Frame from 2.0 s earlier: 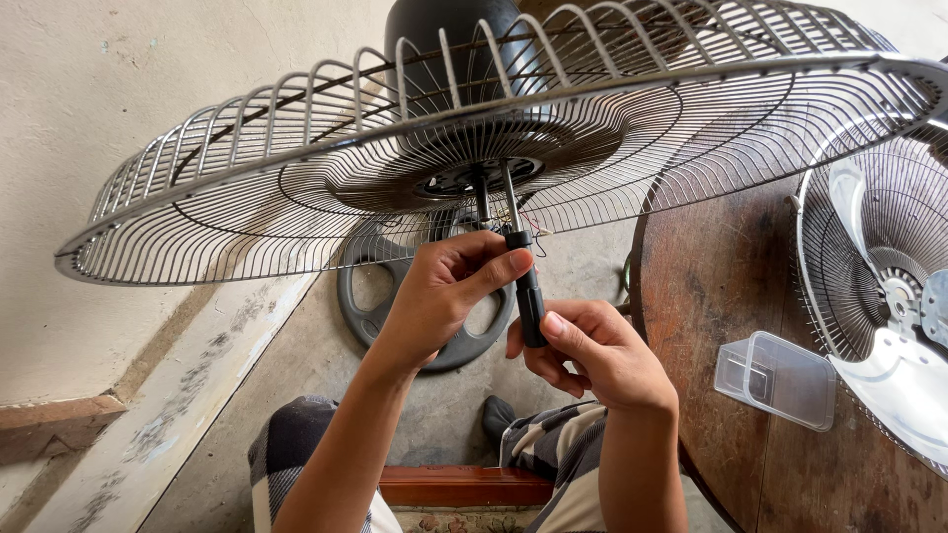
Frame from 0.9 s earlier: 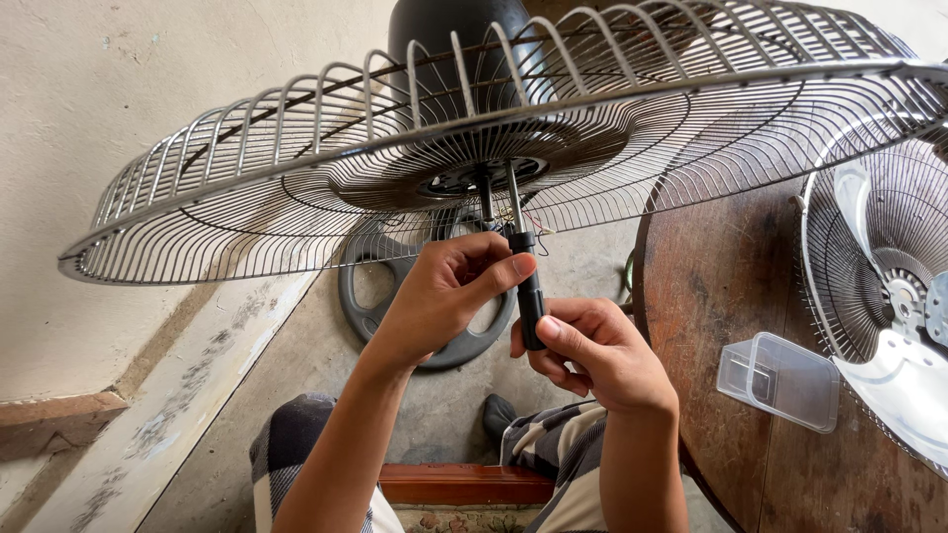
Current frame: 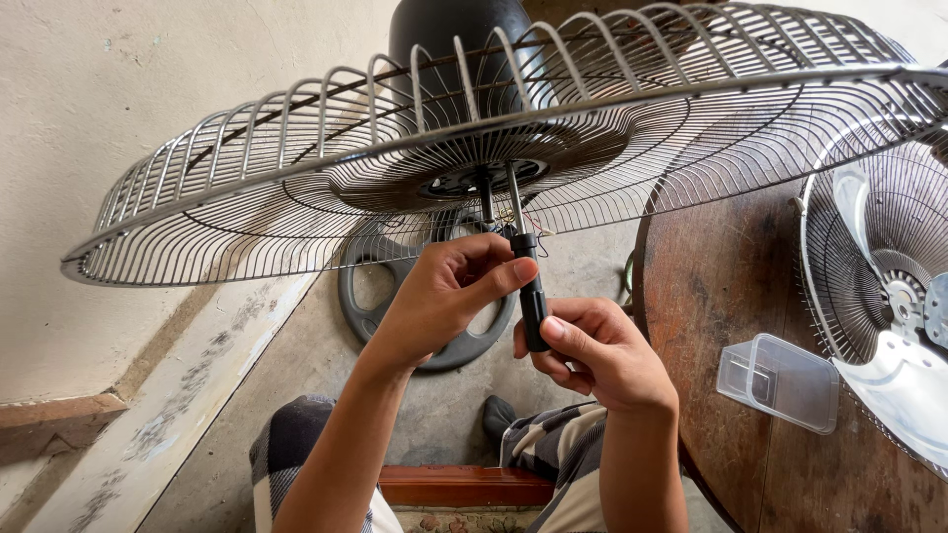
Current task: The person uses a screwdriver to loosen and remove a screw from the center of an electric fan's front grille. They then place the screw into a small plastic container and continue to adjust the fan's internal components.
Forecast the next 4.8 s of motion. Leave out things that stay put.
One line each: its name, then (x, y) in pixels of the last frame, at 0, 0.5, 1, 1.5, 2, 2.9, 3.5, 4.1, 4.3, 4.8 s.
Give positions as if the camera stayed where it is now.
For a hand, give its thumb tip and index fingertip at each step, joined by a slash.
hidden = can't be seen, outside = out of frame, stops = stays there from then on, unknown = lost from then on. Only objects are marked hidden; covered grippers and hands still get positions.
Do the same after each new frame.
left hand: (527, 267)/(519, 289) (526, 267)/(528, 279) (530, 270)/(523, 287) (527, 271)/(529, 279) (529, 268)/(524, 284) (526, 268)/(528, 280) (527, 266)/(526, 278) stops

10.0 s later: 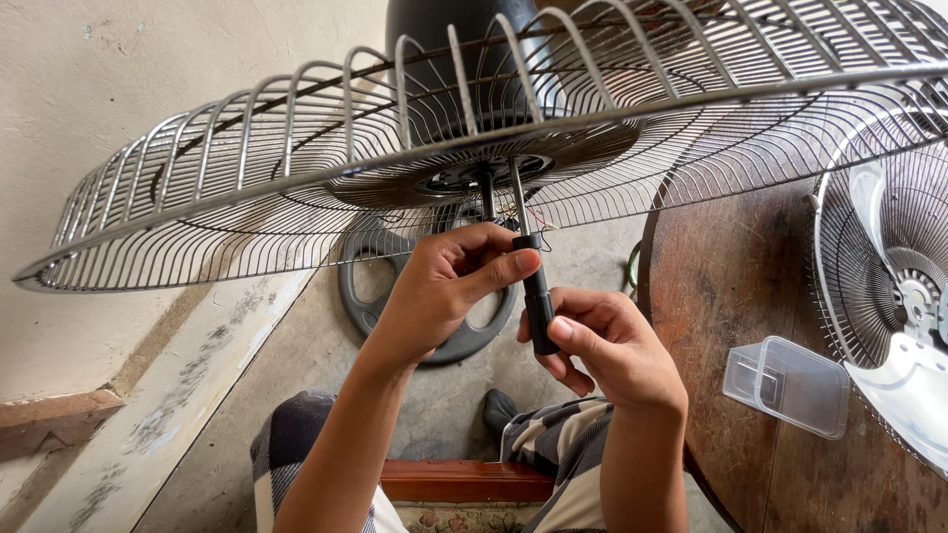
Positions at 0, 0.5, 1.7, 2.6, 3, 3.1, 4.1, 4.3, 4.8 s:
black-handled screwdriver: (532, 264) (532, 264) (525, 260) (508, 260) (509, 255) stops
left hand: (527, 260)/(530, 265) (527, 258)/(532, 265) (524, 253)/(521, 271) (526, 263)/(511, 279) (525, 262)/(511, 270) (525, 260)/(511, 269) (520, 258)/(513, 273) (521, 261)/(515, 275) (516, 262)/(514, 265)
right hand: (555, 321)/(528, 333) (558, 319)/(529, 329) (551, 315)/(511, 315) (527, 303)/(496, 307) (533, 299)/(500, 303) (536, 302)/(501, 298) (531, 312)/(500, 294) stops

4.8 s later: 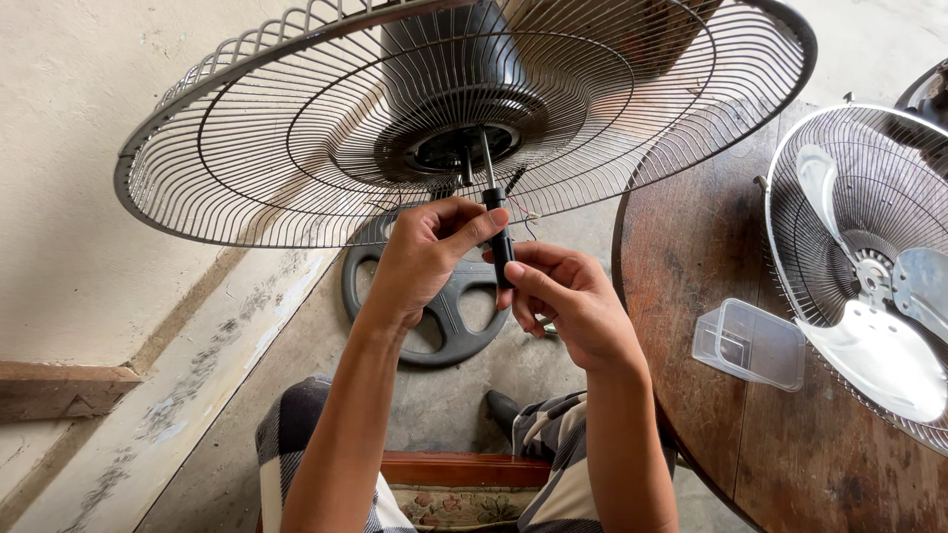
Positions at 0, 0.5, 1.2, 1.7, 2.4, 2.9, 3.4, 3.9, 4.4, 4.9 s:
right hand: (516, 264)/(494, 254) (522, 261)/(498, 261) (528, 260)/(494, 264) (529, 263)/(504, 273) (523, 265)/(491, 283) (527, 269)/(501, 285) stops

